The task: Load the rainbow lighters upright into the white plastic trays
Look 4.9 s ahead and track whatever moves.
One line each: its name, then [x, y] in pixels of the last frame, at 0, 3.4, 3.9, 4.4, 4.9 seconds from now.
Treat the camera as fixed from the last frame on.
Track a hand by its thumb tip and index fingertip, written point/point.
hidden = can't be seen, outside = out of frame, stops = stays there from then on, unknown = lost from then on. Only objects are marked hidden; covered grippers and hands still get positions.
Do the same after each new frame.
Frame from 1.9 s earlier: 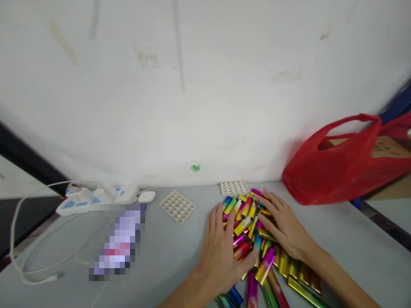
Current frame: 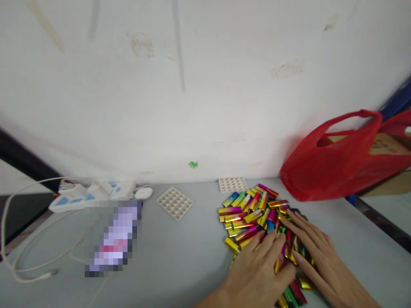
white plastic slotted tray: [175, 203] [198, 231] [196, 227] [200, 225] [205, 236]
pile of rainbow lighters: [265, 238] [271, 231] stops
left hand: outside/[289, 267] [206, 231]/[211, 235] [195, 219]/[194, 210] [199, 228]/[201, 214] [206, 233]/[211, 223]

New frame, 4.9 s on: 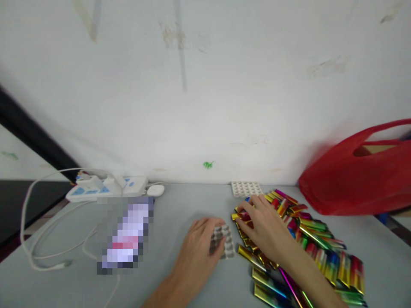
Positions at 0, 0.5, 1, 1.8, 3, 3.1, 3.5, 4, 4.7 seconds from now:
magenta and gold lighter: hidden hidden [238, 217] [235, 212] [231, 231] [232, 230] [243, 225] [247, 221] [246, 245]
left hand: [219, 238]/[225, 228] [221, 239]/[227, 231] [219, 237]/[224, 234] [215, 230]/[217, 230] [214, 225]/[215, 222] [210, 221]/[212, 222] [217, 235]/[214, 230] [219, 267]/[220, 233] [220, 255]/[220, 229]
right hand: [239, 216]/[239, 216] [238, 220]/[236, 219] [238, 223]/[235, 222] [242, 204]/[244, 210] [232, 223]/[225, 244] [232, 220]/[230, 246] [228, 219]/[239, 231] [236, 214]/[239, 226] [245, 255]/[241, 252]

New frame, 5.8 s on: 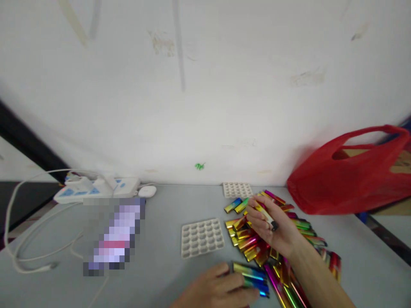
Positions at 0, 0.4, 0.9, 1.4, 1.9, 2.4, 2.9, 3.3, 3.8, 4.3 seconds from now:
white plastic slotted tray: [202, 237] [202, 237] [202, 237] [202, 237] [202, 237] [206, 236] [204, 240] [207, 243] [211, 242] [218, 251]
magenta and gold lighter: [265, 215] [267, 211] [267, 213] [268, 214] [266, 216] [270, 202] hidden hidden hidden hidden
left hand: [252, 303]/[257, 295] [253, 284]/[247, 295] [243, 280]/[240, 264] [250, 284]/[243, 267] [257, 292]/[244, 268] [207, 225]/[206, 222] [206, 226]/[204, 229] [199, 229]/[206, 212] [198, 233]/[209, 217] [204, 228]/[208, 224]
right hand: [253, 196]/[259, 209] [257, 196]/[259, 203] [257, 197]/[258, 203] [256, 197]/[260, 204] [254, 197]/[255, 197] [265, 199]/[267, 201] [276, 199]/[277, 201] [278, 198]/[281, 205] [279, 197]/[283, 204] [255, 199]/[255, 203]

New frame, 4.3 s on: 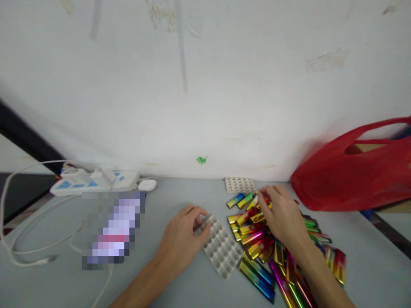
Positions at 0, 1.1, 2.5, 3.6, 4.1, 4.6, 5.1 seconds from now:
white plastic slotted tray: [220, 246] [215, 255] stops
left hand: [206, 223]/[210, 219] [209, 239]/[213, 237] [209, 239]/[215, 237] [213, 240]/[220, 241] stops
right hand: [259, 194]/[258, 199] [235, 217]/[233, 216] [233, 215]/[228, 205] stops

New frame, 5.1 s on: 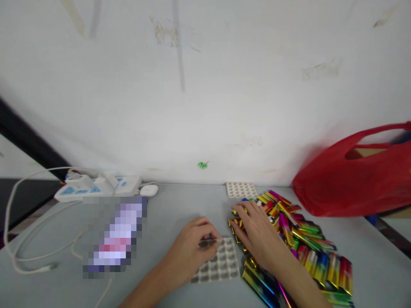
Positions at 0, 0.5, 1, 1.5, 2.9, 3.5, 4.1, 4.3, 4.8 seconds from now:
white plastic slotted tray: [216, 260] [215, 260] [212, 261] [210, 272] [214, 274] [213, 270] stops
red and gold lighter: hidden hidden [254, 217] [250, 217] [249, 215] [246, 221] [245, 227] [246, 228] [240, 232]
left hand: [216, 245]/[221, 248] [215, 245]/[221, 246] [214, 243]/[220, 247] [220, 248]/[222, 242] [207, 241]/[218, 239] [205, 240]/[216, 238] stops
right hand: [234, 221]/[229, 213] [268, 197]/[267, 197] [249, 219]/[244, 219] [246, 222]/[243, 220] [240, 208]/[235, 213] [239, 206]/[232, 225] [237, 210]/[249, 239] [238, 214]/[248, 242] [233, 216]/[243, 248]

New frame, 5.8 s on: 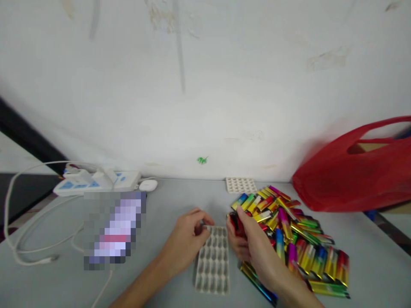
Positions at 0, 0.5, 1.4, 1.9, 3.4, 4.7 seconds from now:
red and gold lighter: [237, 223] [223, 218] [211, 228] [208, 228] [205, 231] [206, 227]
left hand: [205, 232]/[214, 231] [208, 229]/[213, 229] [203, 227]/[210, 230] [205, 224]/[210, 231] [208, 247]/[212, 228] [208, 244]/[210, 230]
right hand: [233, 208]/[231, 235] [220, 220]/[217, 220] [210, 230]/[207, 223] [208, 236]/[203, 224] [236, 218]/[237, 217] [233, 206]/[236, 214]

